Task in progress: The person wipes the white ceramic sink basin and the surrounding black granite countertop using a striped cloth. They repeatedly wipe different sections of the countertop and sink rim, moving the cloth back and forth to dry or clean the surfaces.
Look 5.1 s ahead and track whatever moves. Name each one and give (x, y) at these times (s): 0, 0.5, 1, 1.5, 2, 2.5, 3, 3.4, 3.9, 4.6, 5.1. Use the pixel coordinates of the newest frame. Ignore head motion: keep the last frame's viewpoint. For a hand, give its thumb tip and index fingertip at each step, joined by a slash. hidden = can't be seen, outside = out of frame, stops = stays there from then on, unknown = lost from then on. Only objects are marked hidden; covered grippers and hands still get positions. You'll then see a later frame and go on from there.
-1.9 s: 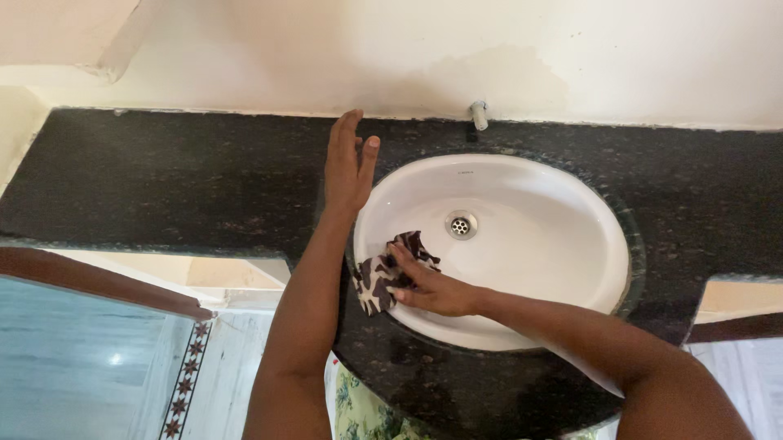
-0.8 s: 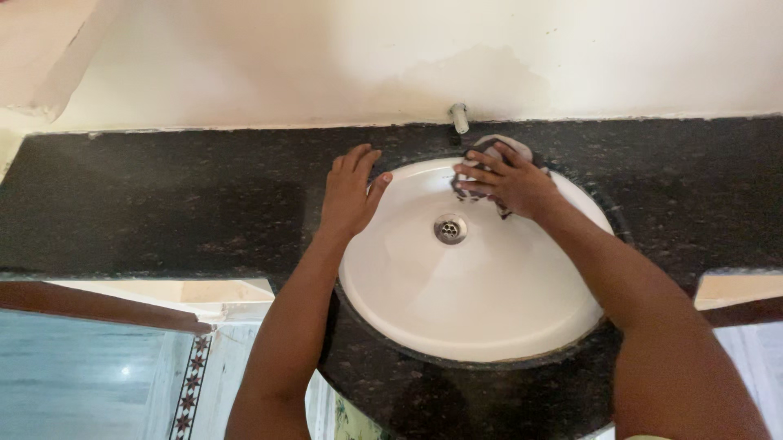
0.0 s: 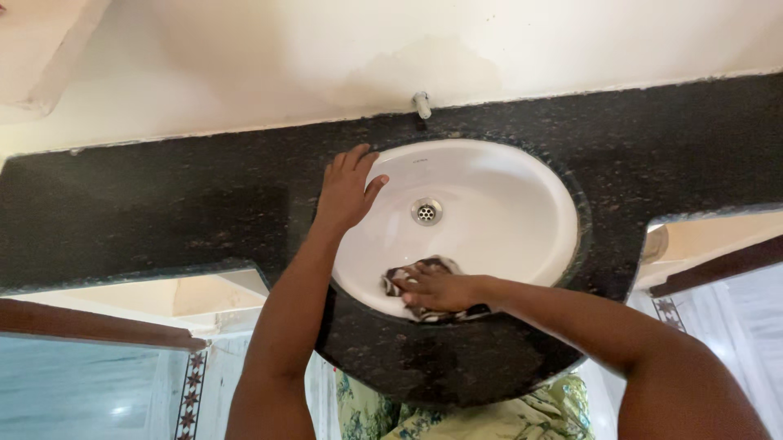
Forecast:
dark and white striped cloth: (428, 288) (547, 301) (512, 138) (519, 134) (597, 229) (512, 326) (488, 339) (579, 243) (518, 321) (377, 345) (361, 328)
left hand: (385, 178)/(374, 153) (375, 182)/(367, 158) (373, 184)/(365, 162) (370, 188)/(366, 169) (375, 181)/(374, 164) (380, 170)/(378, 152) (376, 170)/(373, 150) (374, 173)/(371, 151) (377, 163)/(374, 140) (370, 350)/(378, 276) (432, 385)/(414, 313)
right hand: (404, 302)/(394, 278) (534, 328)/(512, 301) (498, 159)/(485, 144) (509, 158)/(490, 132) (572, 251)/(560, 227) (508, 398)/(467, 341) (513, 390)/(456, 363) (622, 284)/(544, 258) (541, 384)/(475, 338) (382, 399)/(363, 302) (444, 281)/(427, 244)

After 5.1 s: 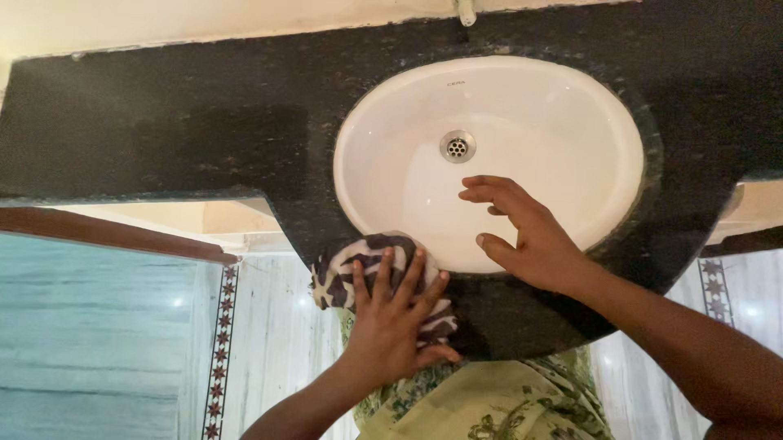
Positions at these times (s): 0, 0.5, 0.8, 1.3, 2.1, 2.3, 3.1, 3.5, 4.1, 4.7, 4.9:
dark and white striped cloth: (382, 287) (285, 175) (268, 124) (259, 195) (395, 328) (341, 281) (279, 201) (318, 84) (462, 64) (501, 65) (500, 64)
left hand: (459, 351)/(441, 273) (349, 195)/(337, 147) (336, 130)/(306, 84) (307, 187)/(256, 156) (448, 338)/(366, 309) (377, 288)/(303, 266) (354, 214)/(293, 169) (379, 115)/(360, 64) (486, 103)/(520, 72) (546, 95)/(560, 53) (546, 95)/(559, 50)
right hand: (479, 241)/(461, 197) (457, 208)/(445, 177) (467, 210)/(447, 184) (463, 196)/(445, 170) (463, 192)/(451, 166) (459, 201)/(447, 175) (463, 220)/(446, 196) (457, 223)/(437, 197) (458, 237)/(435, 211) (462, 249)/(434, 220) (462, 249)/(435, 222)

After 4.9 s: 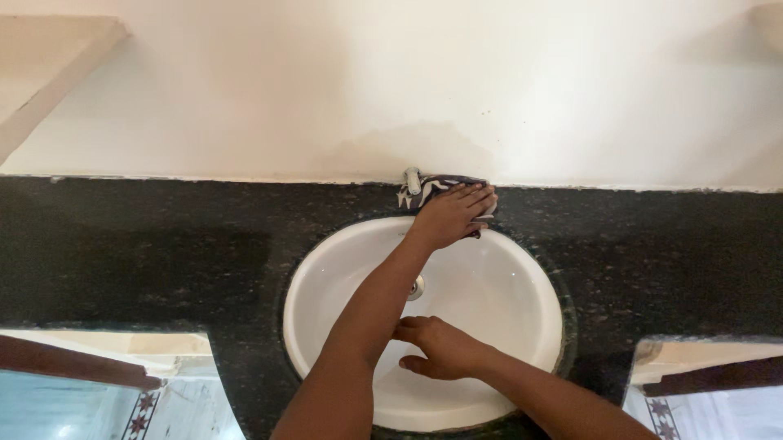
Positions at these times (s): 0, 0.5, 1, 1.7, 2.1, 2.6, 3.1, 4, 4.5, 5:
dark and white striped cloth: (448, 199) (419, 194) (339, 205) (227, 308) (232, 324) (305, 205) (210, 202) (222, 316) (271, 206) (249, 202)
left hand: (484, 227)/(493, 195) (433, 224)/(447, 195) (364, 235)/(365, 189) (300, 316)/(255, 269) (298, 317)/(247, 277) (354, 230)/(341, 186) (271, 213)/(253, 178) (293, 317)/(247, 277) (332, 209)/(295, 179) (295, 219)/(287, 187)
right hand: (406, 365)/(384, 335) (410, 355)/(393, 330) (411, 357)/(398, 332) (418, 335)/(409, 311) (416, 357)/(402, 332) (420, 352)/(407, 329) (425, 347)/(416, 325) (419, 362)/(405, 337) (417, 363)/(401, 338) (426, 350)/(418, 328)

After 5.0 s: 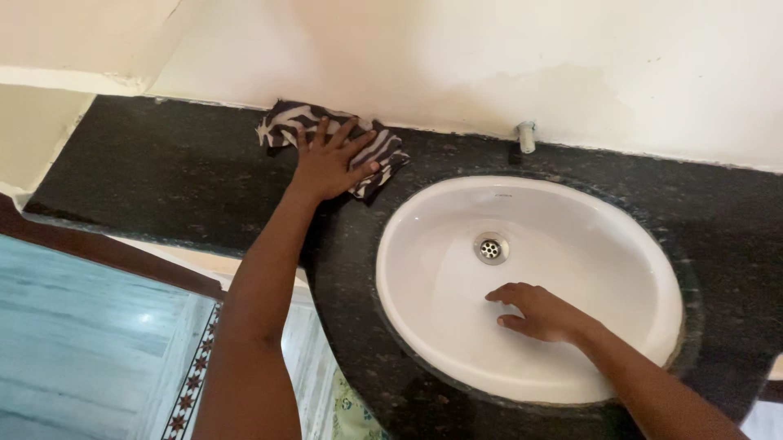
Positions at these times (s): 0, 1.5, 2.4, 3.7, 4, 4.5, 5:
dark and white striped cloth: (333, 147) (102, 136) (97, 190) (163, 215) (243, 228) (314, 251) (335, 283)
left hand: (379, 169)/(371, 134) (187, 102)/(166, 84) (124, 160)/(80, 168) (171, 203)/(151, 223) (256, 221)/(209, 245) (327, 251)/(312, 257) (358, 289)/(319, 262)
right hand: (501, 322)/(492, 299) (322, 199)/(341, 177) (317, 200)/(332, 170) (320, 201)/(327, 164) (322, 187)/(334, 156) (322, 242)/(329, 204) (365, 313)/(356, 274)

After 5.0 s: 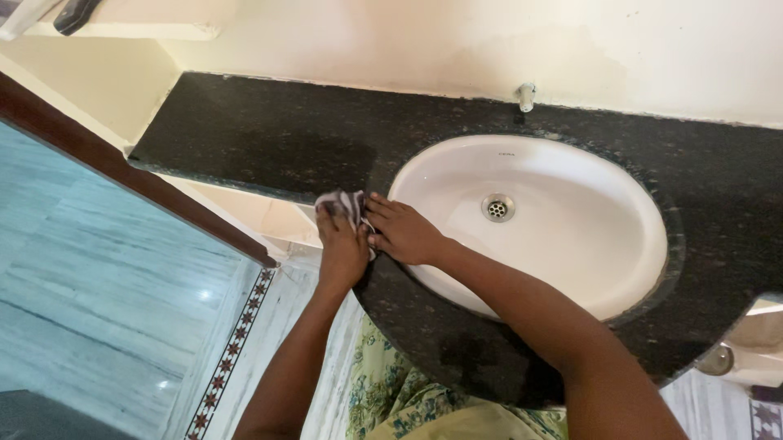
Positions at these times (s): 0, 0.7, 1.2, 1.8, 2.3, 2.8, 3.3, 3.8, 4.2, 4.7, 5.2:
dark and white striped cloth: (346, 218) (212, 165) (215, 119) (345, 118) (340, 216) (313, 154) (219, 135) (289, 114) (404, 118) (381, 143) (215, 147)
left hand: (365, 224)/(334, 200) (244, 145)/(194, 139) (250, 105)/(226, 96) (390, 124)/(367, 95) (384, 239)/(369, 191) (352, 163)/(338, 131) (254, 123)/(230, 112) (327, 101)/(296, 86) (450, 119)/(413, 92) (406, 160)/(411, 127) (246, 138)/(232, 124)
right hand: (369, 240)/(364, 210) (388, 257)/(381, 221) (380, 278)/(373, 240) (381, 282)/(371, 237) (414, 194)/(415, 194) (387, 258)/(379, 230) (386, 279)/(371, 253) (382, 277)/(365, 250) (379, 281)/(361, 249) (383, 284)/(364, 252) (386, 280)/(368, 252)

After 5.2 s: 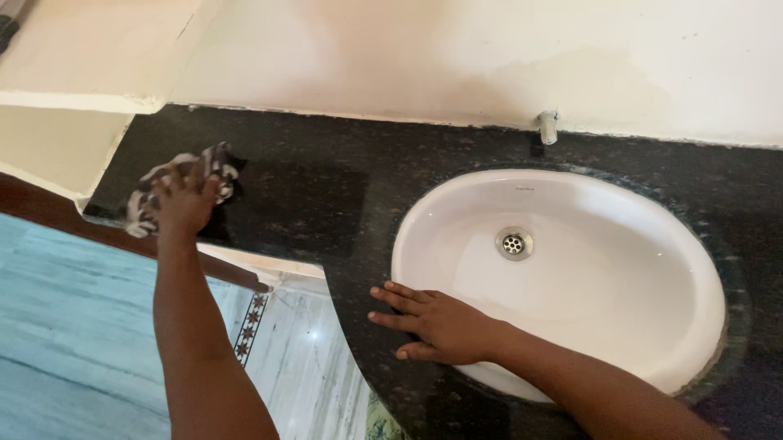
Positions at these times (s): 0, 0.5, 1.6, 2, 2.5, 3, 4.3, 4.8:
dark and white striped cloth: (181, 191) (202, 208) (394, 357) (350, 278) (410, 394) (335, 218) (276, 149) (323, 221)
left hand: (217, 177)/(199, 160) (237, 187)/(199, 177) (418, 371)/(346, 327) (374, 284)/(315, 261) (456, 428)/(399, 359) (386, 229)/(338, 189) (313, 144)/(298, 118) (369, 222)/(332, 189)
right hand: (398, 359)/(373, 319) (393, 357)/(368, 316) (435, 256)/(428, 245) (434, 259)/(425, 247) (438, 256)/(430, 241) (438, 260)/(429, 243) (458, 231)/(458, 216) (457, 236)/(456, 221)

